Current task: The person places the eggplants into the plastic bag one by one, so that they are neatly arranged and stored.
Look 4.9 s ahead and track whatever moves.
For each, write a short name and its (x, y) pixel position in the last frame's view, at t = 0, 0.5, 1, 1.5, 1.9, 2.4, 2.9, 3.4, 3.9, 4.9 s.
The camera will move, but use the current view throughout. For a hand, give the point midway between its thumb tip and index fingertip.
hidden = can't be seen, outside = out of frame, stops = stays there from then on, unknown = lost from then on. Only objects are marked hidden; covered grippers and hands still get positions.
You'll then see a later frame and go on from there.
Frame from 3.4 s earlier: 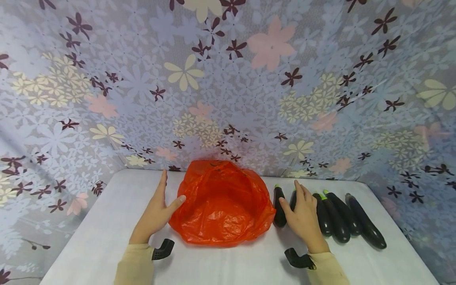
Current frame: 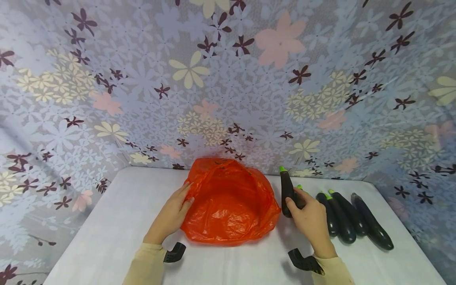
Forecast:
dark eggplant with green stem: (287, 192) (285, 188) (275, 192) (258, 202) (246, 210) (234, 209) (225, 209) (218, 206) (213, 206) (207, 204)
right hand: (296, 192) (294, 188) (285, 194) (268, 204) (256, 211) (243, 210) (233, 207) (226, 204) (221, 203) (216, 201)

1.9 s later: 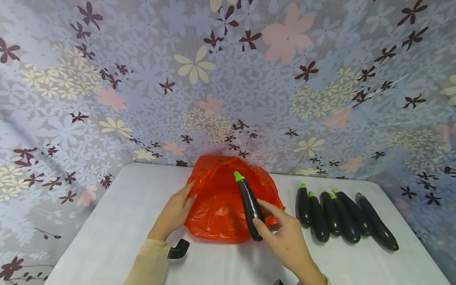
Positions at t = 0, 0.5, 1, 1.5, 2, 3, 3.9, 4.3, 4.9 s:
dark eggplant with green stem: (250, 207) (238, 207) (228, 206) (221, 203) (216, 203) (210, 201) (200, 204) stops
right hand: (260, 209) (247, 207) (237, 204) (229, 201) (224, 201) (219, 198) (220, 199) (223, 198) (230, 200)

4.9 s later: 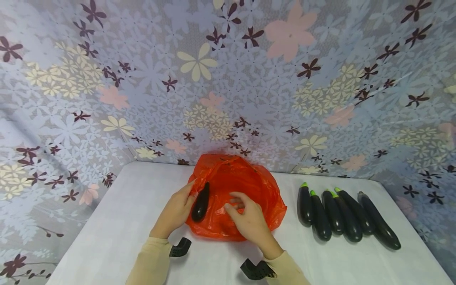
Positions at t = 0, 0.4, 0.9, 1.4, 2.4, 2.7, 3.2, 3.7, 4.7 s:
right hand: (232, 199) (243, 201) (255, 202) (268, 203) (297, 195) (301, 192) (307, 190) (311, 192) (309, 197)

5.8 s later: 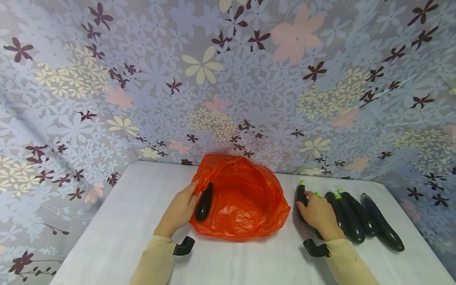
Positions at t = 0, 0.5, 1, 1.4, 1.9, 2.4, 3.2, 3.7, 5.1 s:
dark eggplant with green stem: (302, 203) (302, 201) (302, 199) (302, 198) (302, 197) (299, 198) (299, 198) (296, 199) (253, 219)
right hand: (308, 198) (309, 197) (309, 195) (308, 195) (308, 193) (306, 193) (307, 193) (304, 195) (259, 217)

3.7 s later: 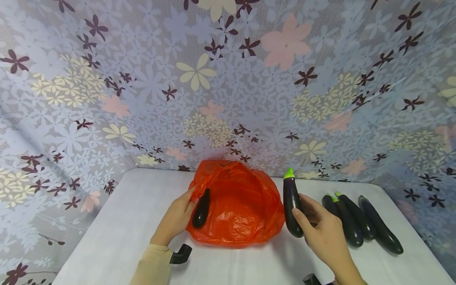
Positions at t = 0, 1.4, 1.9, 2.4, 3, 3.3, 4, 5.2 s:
dark eggplant with green stem: (291, 203) (249, 224) (239, 219) (232, 216) (228, 212) (224, 212) (219, 210) (217, 211)
right hand: (300, 199) (256, 222) (245, 216) (238, 211) (234, 206) (230, 206) (226, 204) (225, 206)

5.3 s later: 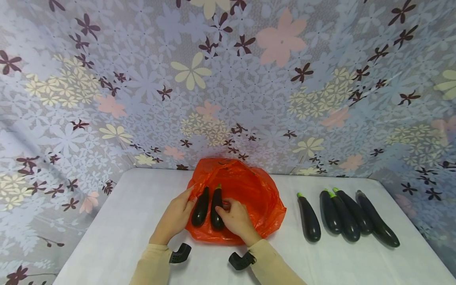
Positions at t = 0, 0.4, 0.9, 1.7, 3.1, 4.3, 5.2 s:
right hand: (225, 203) (228, 201) (230, 201) (245, 205) (293, 206) (317, 206) (317, 209)

